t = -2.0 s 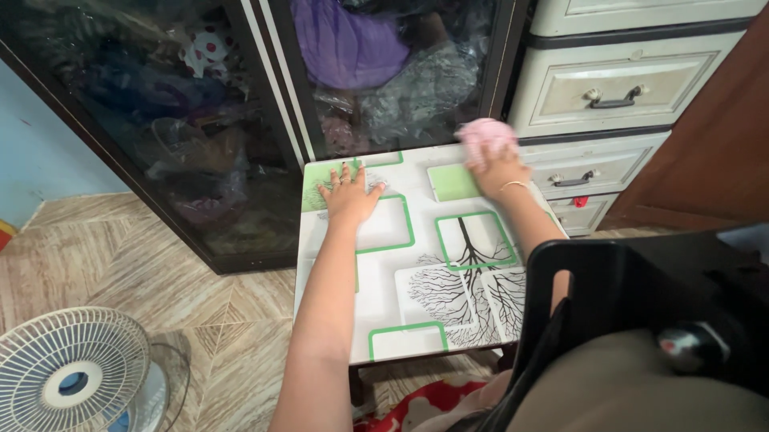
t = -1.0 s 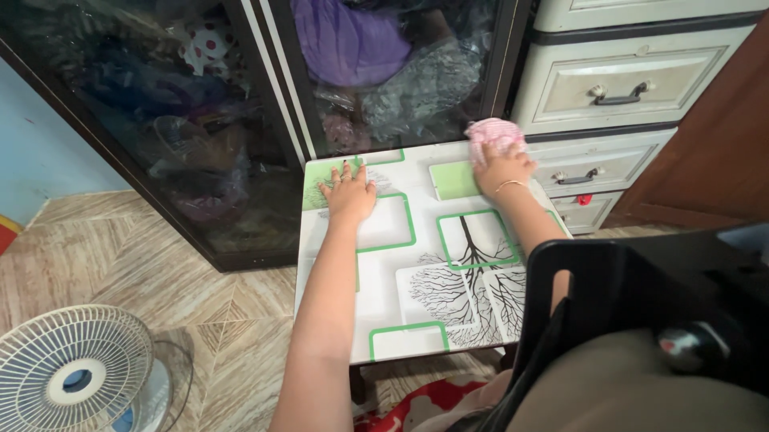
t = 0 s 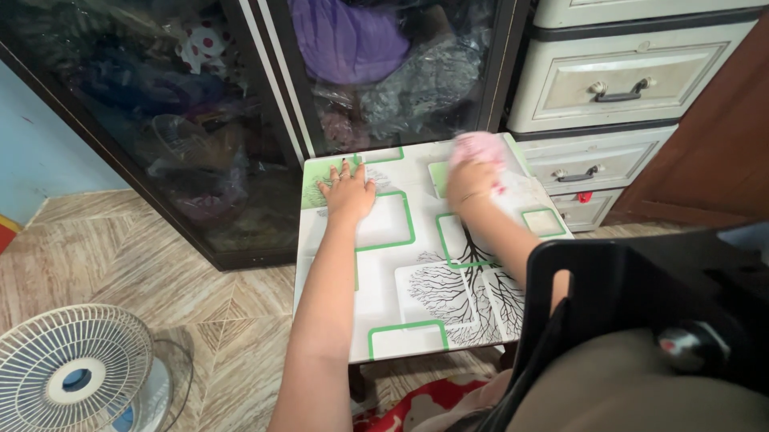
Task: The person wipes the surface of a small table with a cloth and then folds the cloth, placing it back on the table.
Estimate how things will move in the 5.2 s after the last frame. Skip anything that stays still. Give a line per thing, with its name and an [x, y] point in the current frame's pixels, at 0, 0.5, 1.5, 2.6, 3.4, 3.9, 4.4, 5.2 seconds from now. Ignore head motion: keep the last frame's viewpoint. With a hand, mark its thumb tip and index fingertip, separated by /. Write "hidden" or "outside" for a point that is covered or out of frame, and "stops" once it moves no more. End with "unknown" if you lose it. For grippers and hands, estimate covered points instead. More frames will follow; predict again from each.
pink checkered cloth: [478, 155] [492, 196] [427, 150] [375, 156] [316, 170] [392, 152] [417, 157] [428, 157]
left hand: [371, 181]/[360, 165] [372, 182]/[361, 165] [373, 182]/[362, 164] [398, 178]/[381, 163] [375, 180]/[344, 166] [410, 182]/[401, 180] [455, 212]/[443, 187] [455, 202]/[441, 176]
right hand: [459, 179]/[473, 162] [451, 219]/[453, 209] [431, 179]/[441, 169] [462, 168]/[467, 154] stops

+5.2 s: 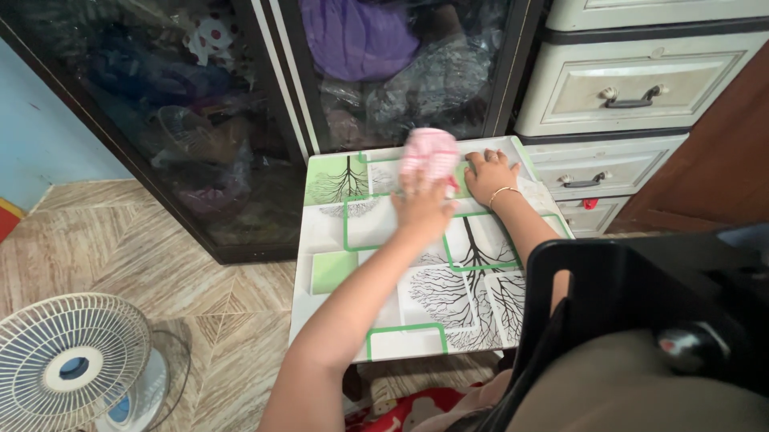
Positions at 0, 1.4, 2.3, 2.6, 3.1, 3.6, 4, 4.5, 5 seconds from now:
pink checkered cloth: [429, 157] [360, 148] [359, 148] [365, 148] stops
left hand: [455, 204]/[442, 177] [402, 197]/[372, 162] [390, 206]/[369, 163] [390, 199]/[375, 166] stops

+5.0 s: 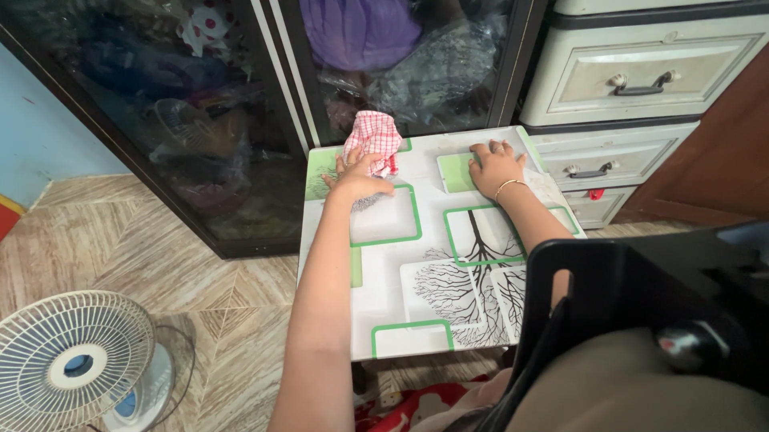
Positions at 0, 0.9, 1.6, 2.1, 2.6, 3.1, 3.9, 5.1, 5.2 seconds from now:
pink checkered cloth: [373, 142] [374, 142] [373, 141] [374, 144] [373, 145] [373, 145] [373, 145] [503, 135] [509, 137]
left hand: [391, 196]/[380, 157] [392, 197]/[381, 157] [390, 193]/[381, 158] [387, 197]/[382, 161] [390, 199]/[382, 161] [387, 199]/[382, 161] [385, 200]/[382, 162] [359, 159]/[338, 142] [362, 165]/[345, 149]

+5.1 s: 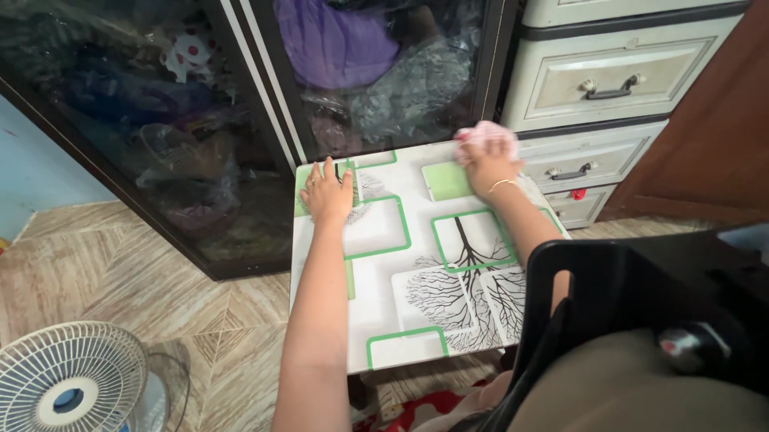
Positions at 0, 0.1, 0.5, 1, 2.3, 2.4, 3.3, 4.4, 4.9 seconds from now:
pink checkered cloth: [487, 143] [492, 144] [387, 186] [413, 170] [495, 140] [462, 145] [416, 161] [454, 143] [436, 147]
left hand: [348, 173]/[327, 158] [352, 179]/[334, 164] [352, 184]/[338, 170] stops
right hand: [465, 162]/[464, 143] [466, 163]/[469, 145] [388, 222]/[380, 203] [407, 194]/[399, 173] [457, 170]/[472, 151] [429, 185]/[442, 156] [395, 211]/[402, 177] [411, 197]/[436, 157] [409, 210]/[419, 166]

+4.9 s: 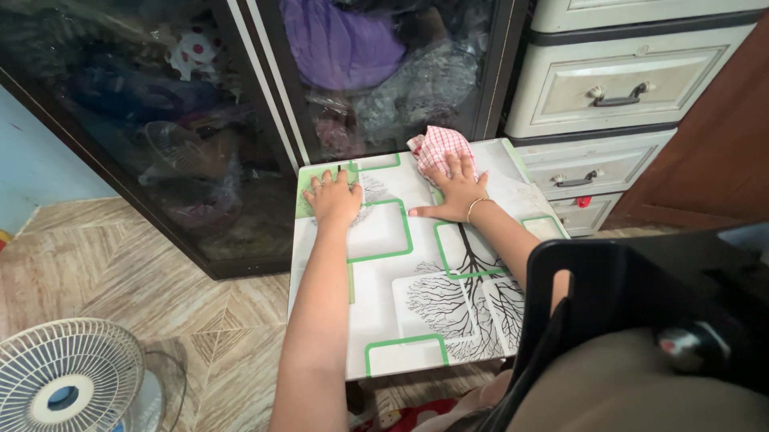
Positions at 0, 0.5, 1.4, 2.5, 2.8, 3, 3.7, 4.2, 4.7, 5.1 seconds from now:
pink checkered cloth: [441, 152] [441, 156] [447, 155] [412, 166] [413, 166] [412, 166] [413, 166] [465, 147] [472, 148] [486, 146]
left hand: [356, 186]/[342, 172] [356, 186]/[342, 172] [357, 188]/[343, 174] [358, 187]/[343, 173] [358, 187]/[343, 173] [357, 187]/[343, 174] [384, 214]/[339, 174] stops
right hand: [413, 215]/[423, 171] [402, 217]/[420, 173] [397, 212]/[425, 168] [390, 218]/[390, 191] [388, 219]/[391, 190] [393, 218]/[390, 187] [406, 208]/[393, 188] [455, 179]/[445, 166] [458, 181]/[451, 167] [468, 178]/[470, 166]

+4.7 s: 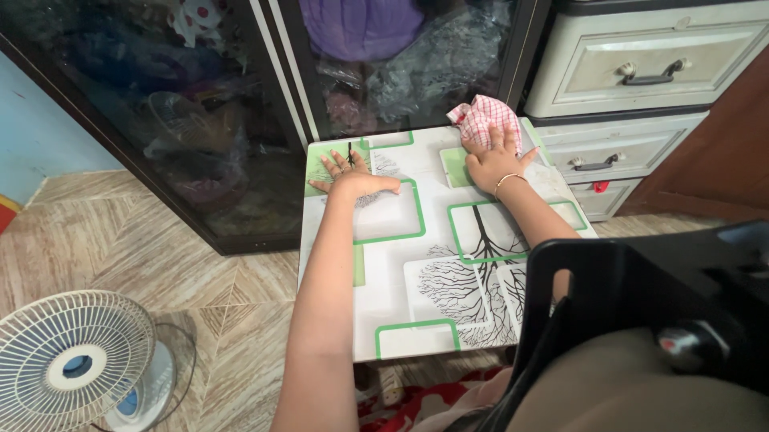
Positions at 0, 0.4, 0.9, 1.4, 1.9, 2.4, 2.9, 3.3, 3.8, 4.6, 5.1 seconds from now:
pink checkered cloth: [487, 124] [502, 122] [476, 129] [495, 124] [487, 122] [483, 128] [483, 123] [450, 129] [469, 179] [449, 164] [396, 152]
left hand: [397, 195]/[350, 152] [394, 196]/[348, 151] [395, 195]/[349, 153] [396, 194]/[348, 151] [395, 191]/[348, 150] [397, 192]/[348, 150] [395, 192]/[349, 149] [382, 144]/[351, 114] [489, 220]/[492, 181] [475, 205]/[476, 182] [433, 175]/[424, 161]
right hand: [470, 158]/[464, 144] [481, 155]/[484, 142] [474, 149]/[478, 151] [480, 140]/[488, 145] [474, 139]/[484, 149] [481, 135]/[489, 151] [478, 137]/[487, 144] [454, 149]/[463, 157] [485, 146]/[487, 139] [471, 149]/[479, 138] [465, 152]/[477, 137]

